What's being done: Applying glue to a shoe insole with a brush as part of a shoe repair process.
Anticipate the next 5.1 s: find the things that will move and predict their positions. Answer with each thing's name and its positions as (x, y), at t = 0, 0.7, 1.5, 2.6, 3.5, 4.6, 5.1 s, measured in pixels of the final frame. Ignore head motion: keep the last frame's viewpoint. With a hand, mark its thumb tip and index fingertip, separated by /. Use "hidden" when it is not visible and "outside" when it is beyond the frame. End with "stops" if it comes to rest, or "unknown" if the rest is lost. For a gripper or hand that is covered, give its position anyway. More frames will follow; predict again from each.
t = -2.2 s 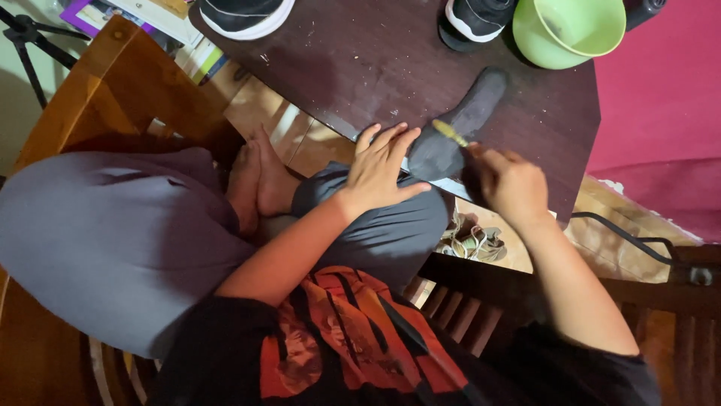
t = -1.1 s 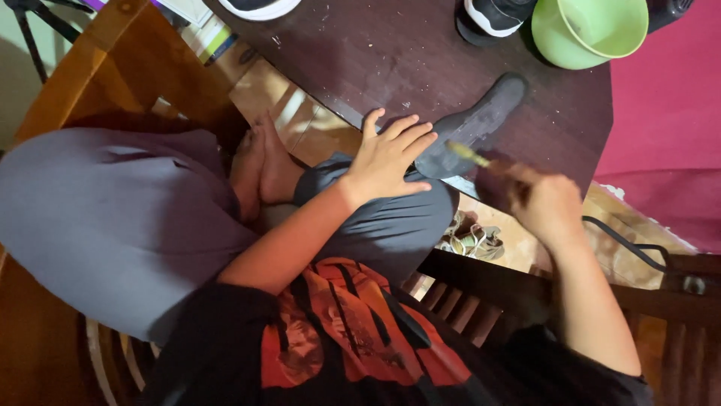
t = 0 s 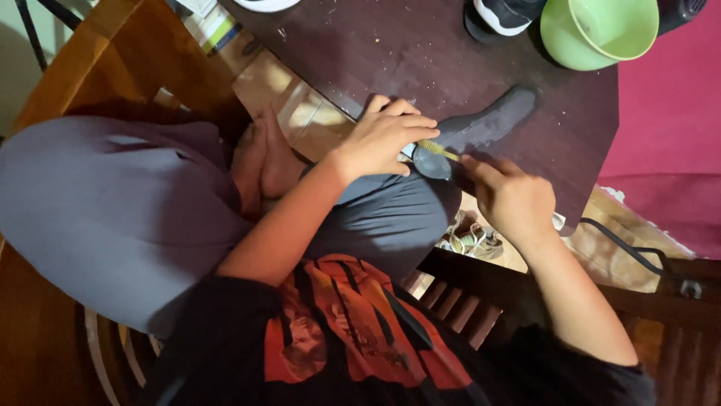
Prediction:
dark gray shoe insole: (473, 131) (475, 129) (459, 108) (463, 135) (465, 116) (463, 121) (459, 130)
yellow toothbrush: (453, 157) (448, 182) (490, 148) (483, 166) (474, 159) (498, 140) (536, 118)
left hand: (408, 174)/(432, 135) (418, 173)/(432, 132) (428, 172)/(432, 129) (409, 180)/(433, 135) (414, 148)/(449, 128) (434, 176)/(441, 137) (411, 184)/(421, 148)
right hand: (479, 177)/(464, 165) (475, 196)/(466, 190) (514, 172)/(509, 163) (513, 182)/(506, 175) (507, 171)/(496, 166) (514, 162)/(507, 158) (548, 143)/(543, 137)

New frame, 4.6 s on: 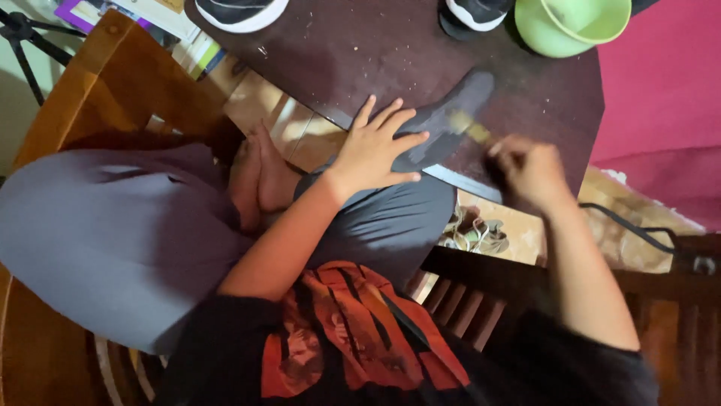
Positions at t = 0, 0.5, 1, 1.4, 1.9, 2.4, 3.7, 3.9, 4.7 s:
dark gray shoe insole: (444, 120) (441, 129) (436, 135) (437, 137) (439, 134) (444, 133) (447, 131) stops
yellow toothbrush: (482, 135) (518, 110) (504, 109) (482, 119) (497, 119) (464, 140) (535, 118) (522, 133) (528, 132)
left hand: (421, 176)/(424, 138) (399, 186)/(406, 150) (393, 182)/(404, 150) (397, 182)/(408, 148) (400, 183)/(412, 148) (400, 182)/(415, 147) (412, 181)/(428, 132) stops
right hand: (500, 155)/(493, 152) (532, 133)/(528, 127) (524, 133)/(521, 129) (495, 140)/(489, 135) (515, 142)/(513, 142) (483, 158)/(475, 151) (558, 139)/(548, 127) (537, 148)/(530, 143) (543, 144)/(536, 137)

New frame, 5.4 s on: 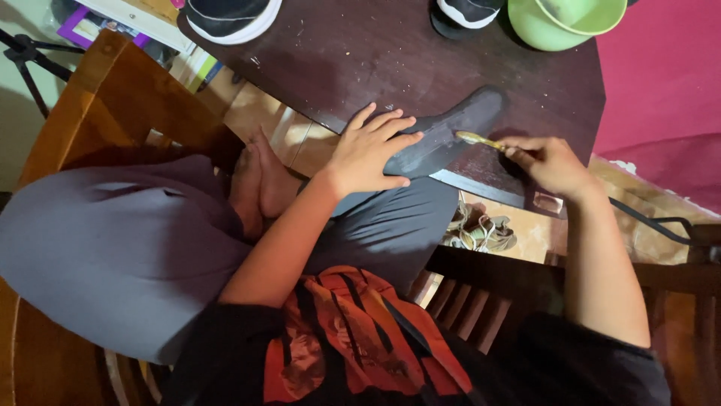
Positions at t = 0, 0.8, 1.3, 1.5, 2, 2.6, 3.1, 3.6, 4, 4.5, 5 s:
dark gray shoe insole: (446, 133) (450, 133) (450, 126) (459, 130) (462, 132) (456, 126) stops
yellow toothbrush: (492, 143) (492, 136) (483, 144) (491, 131) (492, 131) (461, 157) (461, 143) (452, 134) (437, 142) (439, 136) (446, 139)
left hand: (408, 181)/(421, 135) (409, 180)/(421, 129) (419, 174)/(419, 129) (420, 169)/(420, 134) (407, 156)/(418, 130) (411, 152)/(415, 136) (413, 154)/(410, 133) (412, 159)/(407, 115) (412, 159)/(406, 116) (410, 161)/(405, 116) (416, 160)/(402, 150)
right hand: (509, 153)/(497, 143) (513, 150)/(504, 138) (501, 158)/(493, 154) (509, 146)/(503, 138) (514, 155)/(507, 144) (485, 174)/(473, 167) (484, 166)/(481, 163) (472, 153)/(463, 141) (460, 158)/(447, 146) (457, 153)/(449, 140) (460, 156)/(458, 149)

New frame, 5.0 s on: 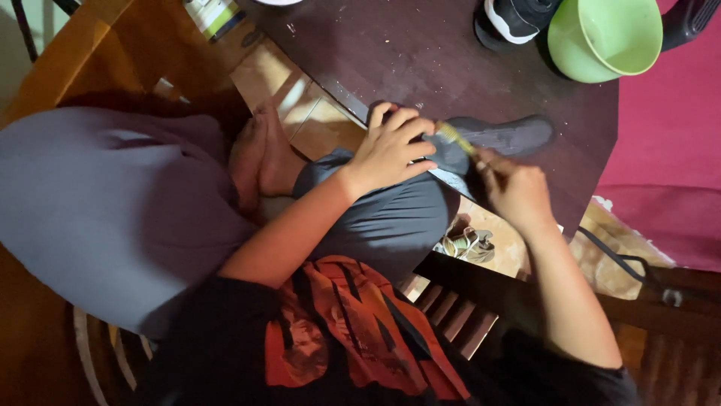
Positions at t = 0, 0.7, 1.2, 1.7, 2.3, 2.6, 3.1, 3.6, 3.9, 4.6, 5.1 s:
dark gray shoe insole: (486, 138) (483, 139) (483, 138) (486, 138) (489, 140) (483, 141) (480, 130) (478, 121) (479, 122) stops
yellow toothbrush: (467, 148) (478, 141) (491, 139) (484, 134) (477, 143) (489, 142) (467, 159) (466, 153) (481, 146) (489, 145) (472, 169)
left hand: (438, 163)/(427, 151) (440, 164)/(425, 152) (438, 164)/(423, 153) (429, 165)/(425, 153) (424, 164)/(429, 141) (425, 165)/(430, 139) (437, 176)/(429, 145) (433, 176)/(445, 113) (435, 173)/(433, 140) (433, 176)/(437, 133) (436, 176)/(437, 134)
right hand: (478, 168)/(476, 160) (488, 165)/(492, 164) (503, 173)/(504, 168) (491, 159)/(492, 157) (475, 162)/(488, 172) (506, 180)/(505, 174) (481, 182)/(476, 171) (483, 178)/(479, 167) (495, 169)/(493, 162) (512, 163)/(503, 146) (496, 188)/(487, 187)

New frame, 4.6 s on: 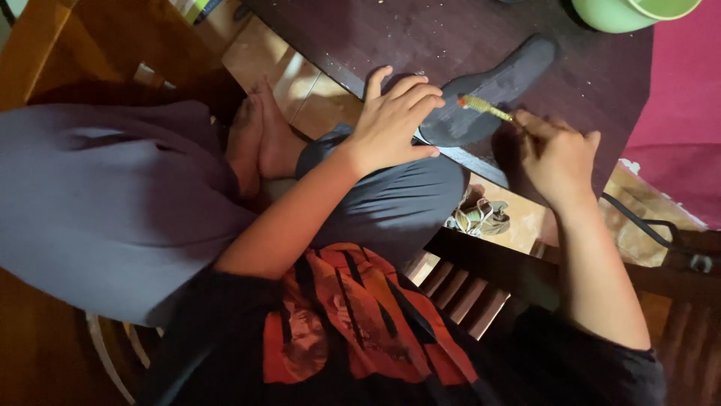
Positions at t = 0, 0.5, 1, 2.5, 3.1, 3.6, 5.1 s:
dark gray shoe insole: (487, 92) (489, 95) (490, 93) (485, 99) (489, 97) (484, 98) (487, 110)
yellow toothbrush: (499, 114) (480, 142) (493, 132) (482, 140) (504, 130) (493, 130) (519, 120)
left hand: (437, 152)/(440, 104) (440, 153)/(440, 106) (431, 150)/(440, 107) (424, 117)/(438, 115) (445, 130)/(435, 115) (439, 126)/(443, 115) (448, 159)/(434, 118)
right hand: (525, 133)/(516, 114) (507, 162)/(497, 161) (526, 152)/(508, 141) (497, 149)/(492, 146) (522, 139)/(519, 138) (510, 137)/(508, 134) (541, 123)/(532, 119)

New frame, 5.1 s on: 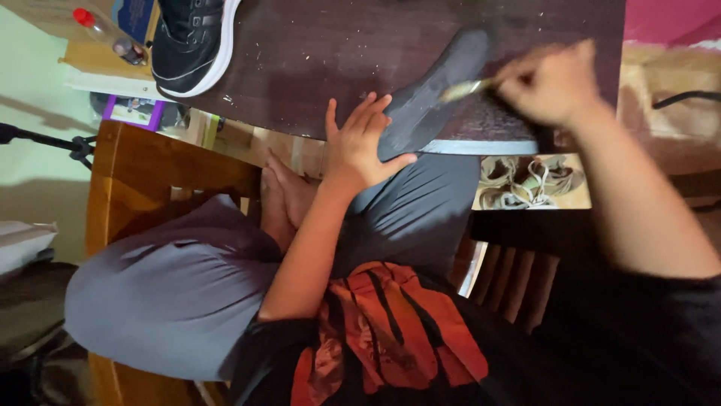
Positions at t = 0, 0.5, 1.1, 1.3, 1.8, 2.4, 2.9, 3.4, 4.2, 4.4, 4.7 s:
yellow toothbrush: (480, 86) (469, 101) (501, 68) (482, 87) (483, 74) (487, 58) (457, 82) (462, 81) (469, 70) (460, 72) (460, 73)
left hand: (416, 155)/(387, 127) (412, 163)/(408, 116) (396, 165)/(402, 121) (394, 168)/(402, 124) (392, 167)/(401, 124) (396, 166)/(403, 125) (404, 166)/(405, 121) (406, 158)/(396, 121) stops
right hand: (501, 79)/(494, 78) (495, 86)/(487, 90) (520, 64)/(516, 68) (500, 81)/(498, 82) (499, 73)/(501, 74) (504, 60)/(505, 62) (472, 84)/(471, 76) (481, 86)/(478, 80) (485, 76)/(487, 71) (478, 78)/(476, 75) (479, 78)/(479, 78)

